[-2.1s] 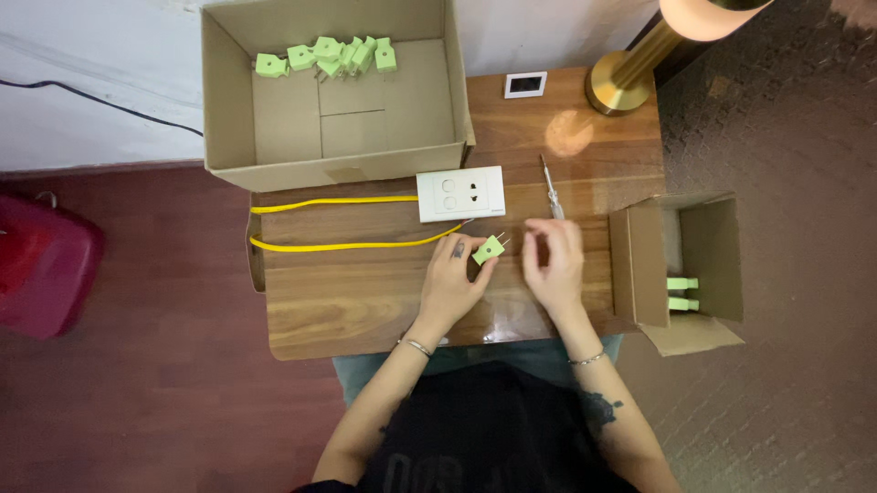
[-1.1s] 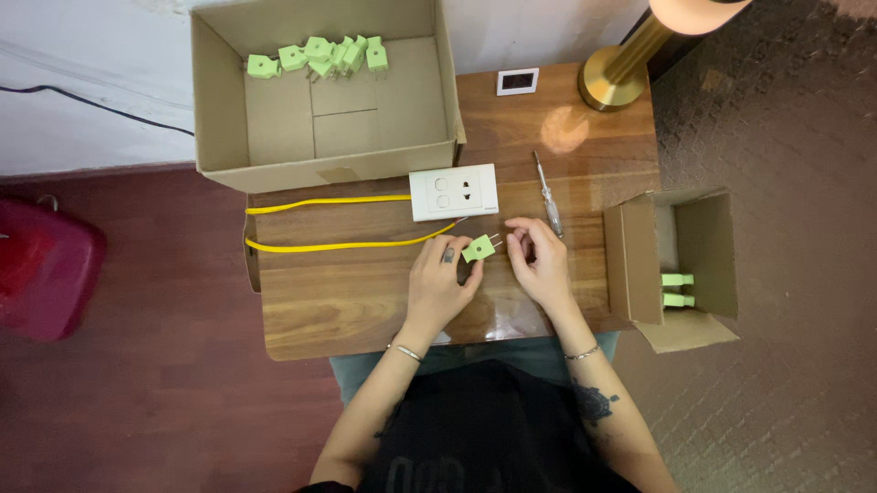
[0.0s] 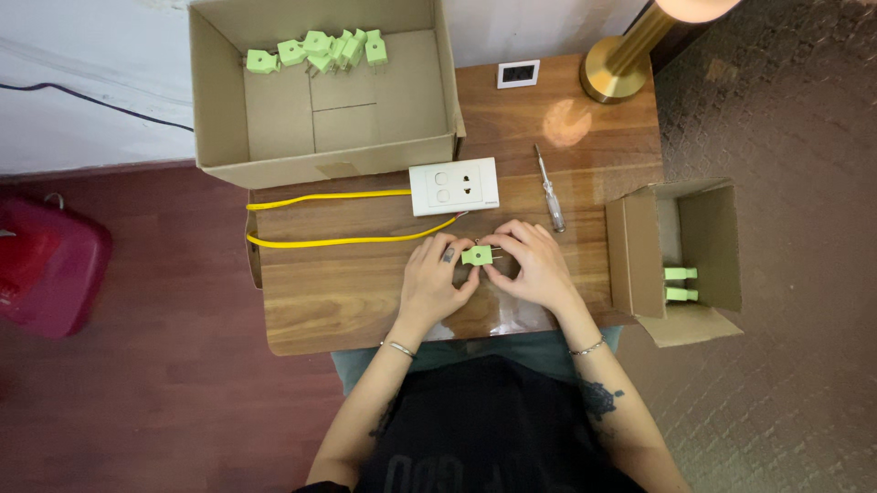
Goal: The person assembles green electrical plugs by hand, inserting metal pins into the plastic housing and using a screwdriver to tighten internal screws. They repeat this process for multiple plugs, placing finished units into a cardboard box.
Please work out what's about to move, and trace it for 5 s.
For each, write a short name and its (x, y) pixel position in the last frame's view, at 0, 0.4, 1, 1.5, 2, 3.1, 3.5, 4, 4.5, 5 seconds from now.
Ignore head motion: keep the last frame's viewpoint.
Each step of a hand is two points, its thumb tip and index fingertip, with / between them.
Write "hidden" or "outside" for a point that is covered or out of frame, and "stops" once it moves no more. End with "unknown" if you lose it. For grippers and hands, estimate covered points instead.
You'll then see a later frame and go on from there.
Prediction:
green plug cover: (477, 255) (481, 254) (492, 228) (490, 231) (487, 234) (488, 225) (493, 222) stops
right hand: (486, 268)/(483, 244) (488, 267)/(486, 241) (500, 241)/(499, 216) (505, 237)/(492, 221) (503, 239)/(489, 232) (499, 237)/(491, 233) (502, 234)/(495, 229) (502, 247)/(495, 243) (501, 252)/(500, 250) (508, 243)/(508, 243)

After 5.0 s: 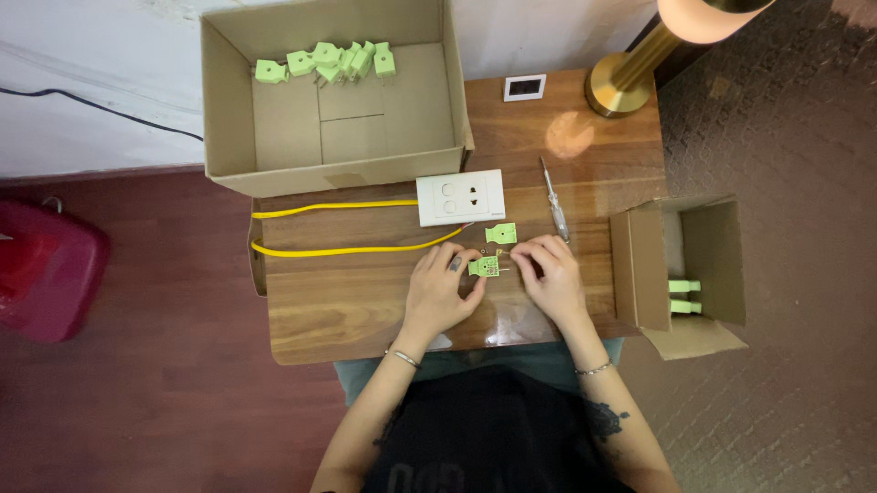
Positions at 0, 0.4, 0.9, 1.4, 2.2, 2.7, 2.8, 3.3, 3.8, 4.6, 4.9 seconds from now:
yellow cable with stripped end: (363, 249) (363, 249) (363, 249) (363, 249) (363, 249) (363, 249) (363, 249) (363, 249) (362, 253) (360, 266) (363, 269)
left hand: (482, 281)/(479, 259) (482, 280)/(479, 259) (482, 281)/(478, 260) (481, 281)/(478, 260) (483, 283)/(478, 263) (482, 284)/(478, 263) (482, 284)/(478, 263) (458, 266)/(464, 251) (450, 245)/(452, 237) (462, 273)/(461, 273) (469, 272)/(467, 269)
right hand: (514, 254)/(513, 254) (516, 251)/(514, 250) (505, 274)/(507, 270) (505, 273)/(506, 271) (514, 260)/(514, 260) (506, 265)/(505, 259) (500, 273)/(500, 262) (496, 279)/(496, 261) stops

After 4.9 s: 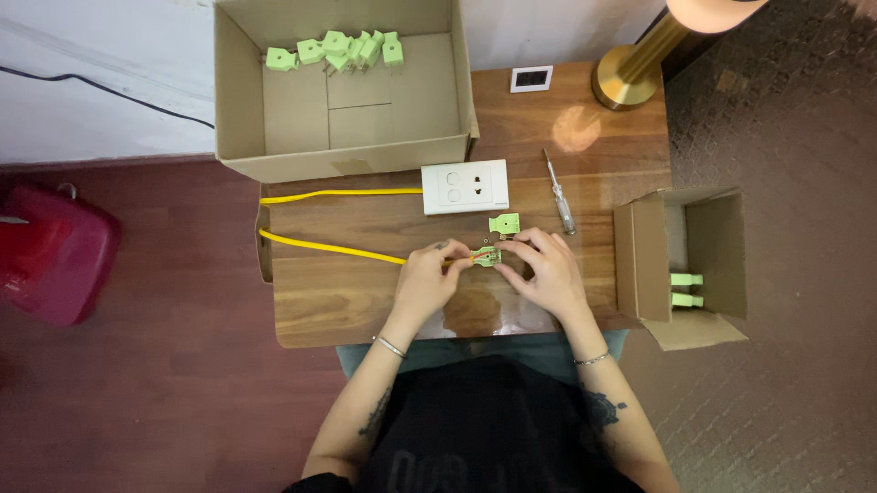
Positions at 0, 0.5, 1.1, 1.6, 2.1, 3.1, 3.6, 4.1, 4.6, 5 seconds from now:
right hand: (496, 266)/(497, 247) (497, 265)/(498, 248) (497, 265)/(499, 248) (508, 254)/(509, 246) (512, 251)/(514, 248) (511, 254)/(510, 254) (512, 260)/(504, 261) (509, 260)/(505, 256) (521, 242)/(521, 238) (520, 246)/(519, 245)

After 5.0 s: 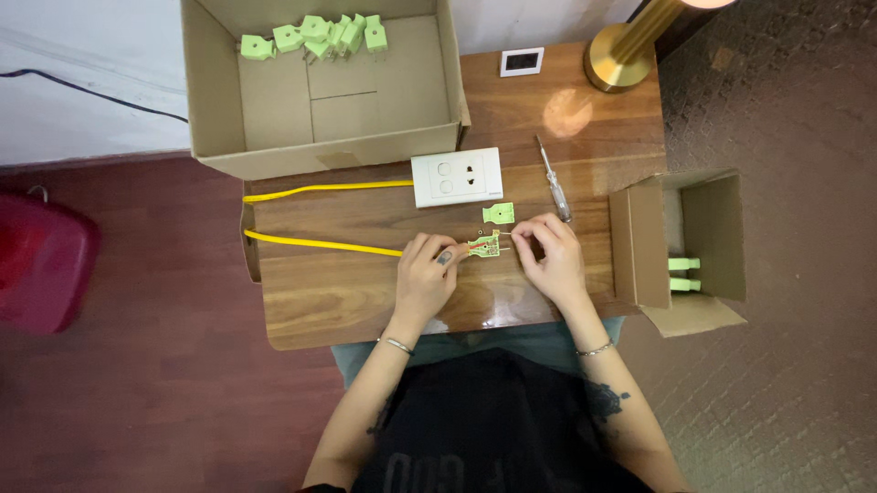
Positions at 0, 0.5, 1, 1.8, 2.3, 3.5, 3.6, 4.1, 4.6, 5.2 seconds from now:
right hand: (515, 237)/(515, 235) (508, 241)/(510, 240) (503, 244)/(503, 241) (514, 243)/(497, 246) (514, 243)/(496, 245) (496, 250)/(495, 241) (497, 251)/(497, 242) (501, 242)/(499, 237) (510, 227)/(503, 212) (517, 222)/(517, 203)

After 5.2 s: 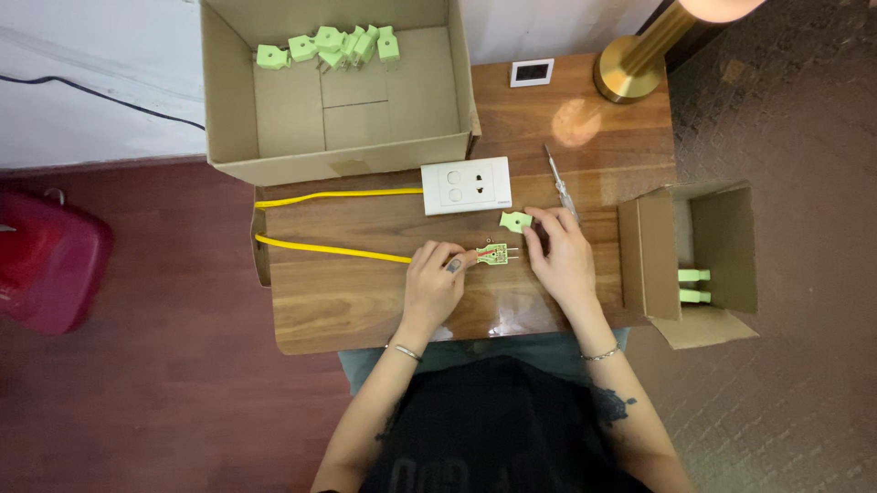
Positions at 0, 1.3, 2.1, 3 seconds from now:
green plug cover: (515, 222) (492, 253) stops
left hand: (475, 257)/(473, 258) (471, 257)/(473, 257) (488, 264)/(482, 246) (488, 262)/(492, 261)
right hand: (526, 231)/(526, 212) (499, 263)/(498, 243) (499, 267)/(499, 253) (505, 267)/(506, 260)

